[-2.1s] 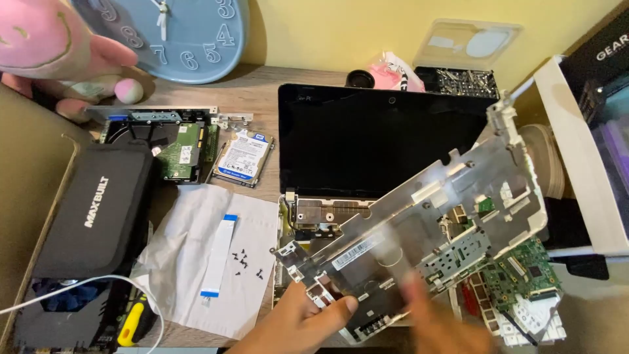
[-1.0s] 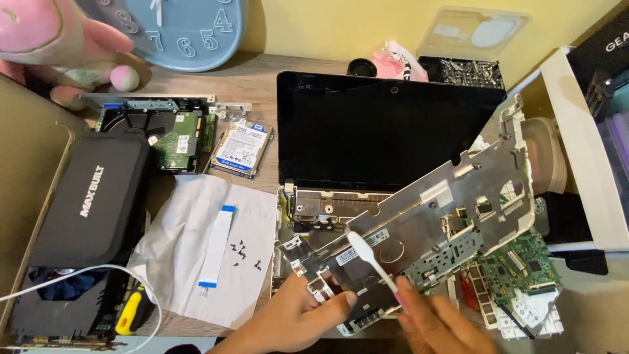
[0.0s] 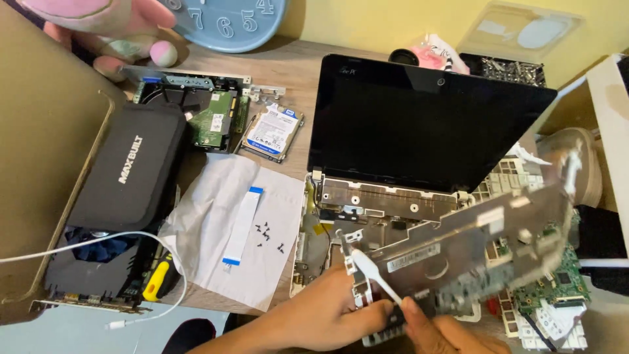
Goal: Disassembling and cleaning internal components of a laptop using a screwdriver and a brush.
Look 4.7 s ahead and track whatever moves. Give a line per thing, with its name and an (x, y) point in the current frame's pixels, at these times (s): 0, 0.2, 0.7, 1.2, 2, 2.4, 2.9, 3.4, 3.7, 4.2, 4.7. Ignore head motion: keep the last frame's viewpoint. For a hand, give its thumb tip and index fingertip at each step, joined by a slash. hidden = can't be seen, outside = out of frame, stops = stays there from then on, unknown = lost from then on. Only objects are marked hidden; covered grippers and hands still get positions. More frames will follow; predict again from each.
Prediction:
laptop top case with metal underside: (460, 258) (446, 217) (441, 199) (400, 175) (375, 161) (375, 157) (371, 150) (454, 219) (484, 228) (502, 238) (501, 252)
pink and white toothbrush: (403, 305) (442, 289) (430, 299) (399, 308) (417, 303) (405, 308) (410, 311) (547, 285) (585, 315) (592, 339) (583, 339)
left hand: (388, 304)/(405, 298) (375, 281)/(395, 261) (363, 268)/(369, 248) (333, 251)/(335, 223) (311, 238)/(299, 203) (314, 237)/(308, 208) (317, 233)/(321, 217) (364, 273)/(369, 263) (396, 311)/(393, 245) (390, 291)/(389, 246) (390, 310)/(383, 261)
right hand: (407, 335)/(399, 301) (415, 335)/(409, 296) (432, 327)/(439, 319) (421, 333)/(423, 288) (432, 329)/(434, 293) (431, 320)/(436, 293) (417, 336)/(412, 302) (499, 311)/(485, 270) (494, 299)/(501, 318) (490, 312)/(512, 352) (484, 324)/(491, 330)

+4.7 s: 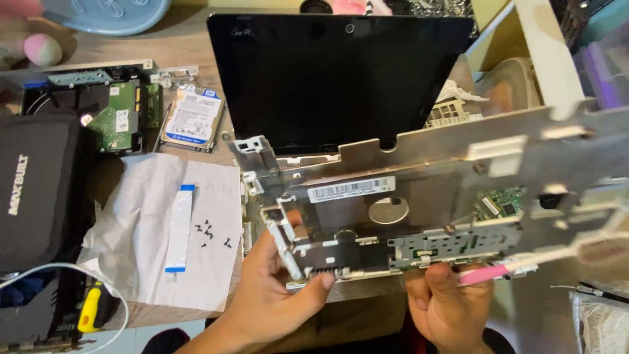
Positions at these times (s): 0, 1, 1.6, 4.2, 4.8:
laptop top case with metal underside: (437, 197) (298, 155) (281, 149) (312, 172) (273, 136)
pink and white toothbrush: (521, 264) (356, 252) (398, 228) (371, 255) (405, 218)
left hand: (333, 281)/(320, 233) (300, 238)/(332, 237) (289, 231)/(302, 248) (299, 214)/(327, 215) (267, 222)/(266, 252)
right hand: (434, 270)/(442, 274) (365, 278)/(362, 239) (396, 260)/(403, 214) (383, 297)/(370, 253) (415, 251)/(416, 216)

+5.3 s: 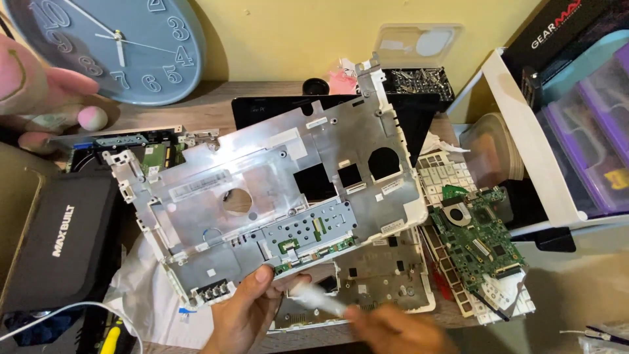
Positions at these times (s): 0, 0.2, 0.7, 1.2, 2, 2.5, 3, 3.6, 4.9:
laptop top case with metal underside: (277, 192) (279, 194) (258, 222) (288, 251) (293, 256) (263, 282) (250, 261) (244, 257) (278, 248)
pink and white toothbrush: (352, 315) (406, 270) (370, 291) (364, 312) (390, 303) outside outside (394, 333) outside
left hand: (267, 268)/(265, 301) (266, 269)/(264, 301) (249, 290)/(289, 247) (302, 302)/(341, 293) (302, 308)/(330, 314) (273, 342)/(305, 340) (260, 328)/(268, 353) (259, 325)/(268, 345) (261, 305)/(316, 292)
right hand: (367, 340)/(369, 327) (415, 316)/(410, 271) (376, 333)/(379, 290) outside/(365, 311) (387, 346)/(391, 305) outside/(389, 344) outside/(385, 349) outside/(391, 335) outside/(352, 344)

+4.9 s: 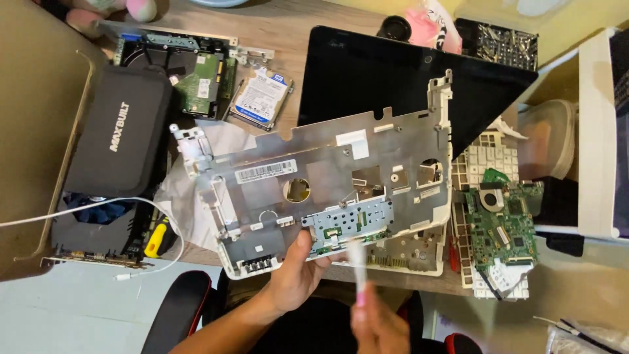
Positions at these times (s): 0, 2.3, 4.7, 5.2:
laptop top case with metal underside: (326, 189) (461, 266) (314, 177) (315, 180)
pink and white toothbrush: (361, 290) (449, 260) (404, 251) (404, 251)
left hand: (304, 235)/(352, 235) (380, 289)/(379, 267) (294, 220)/(324, 241) (296, 228)/(319, 230)
right hand: (358, 315)/(369, 282) (381, 350)/(389, 339) unknown

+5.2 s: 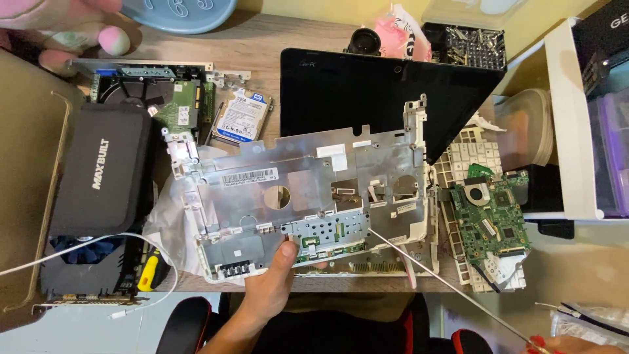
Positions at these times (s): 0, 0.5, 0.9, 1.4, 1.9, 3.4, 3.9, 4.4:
laptop top case with metal underside: (307, 197) (302, 198) (302, 200) (297, 213) (287, 207) (283, 204) (354, 212) (324, 216)
long red-handled screwdriver: hidden (477, 294) (479, 291) (472, 284) (456, 267) (468, 242) (495, 259) (516, 272)
left hand: (293, 247)/(317, 245) (289, 248)/(315, 245) (288, 246)/(312, 254) (295, 252)/(315, 237) (287, 247)/(302, 236) (284, 254)/(276, 234) (335, 257)/(347, 238) (309, 254)/(326, 245)

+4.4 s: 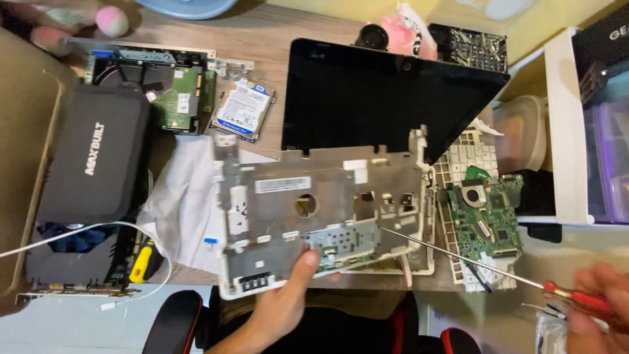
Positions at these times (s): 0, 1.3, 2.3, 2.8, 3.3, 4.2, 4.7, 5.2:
laptop top case with metal underside: (324, 214) (289, 217) (302, 215) (309, 215) (310, 215) (306, 206) (287, 219) (278, 197)
long red-handled screwdriver: (511, 275) (403, 251) (364, 247) (362, 250) (364, 244) (348, 237) (330, 247) (389, 246)
left hand: (309, 252)/(324, 243) (292, 260)/(293, 226) (299, 258)/(293, 248) (302, 256)/(300, 236) (303, 254)/(292, 249) (294, 274)/(279, 257) (282, 271)/(278, 262) (279, 244)/(279, 247)
right hand: (572, 315)/(598, 272) (368, 241)/(375, 230) (370, 229)/(375, 221) (369, 232)/(375, 225) (371, 229)/(375, 223) (359, 245)/(360, 242) (335, 251)/(334, 253) (381, 265)/(377, 257)

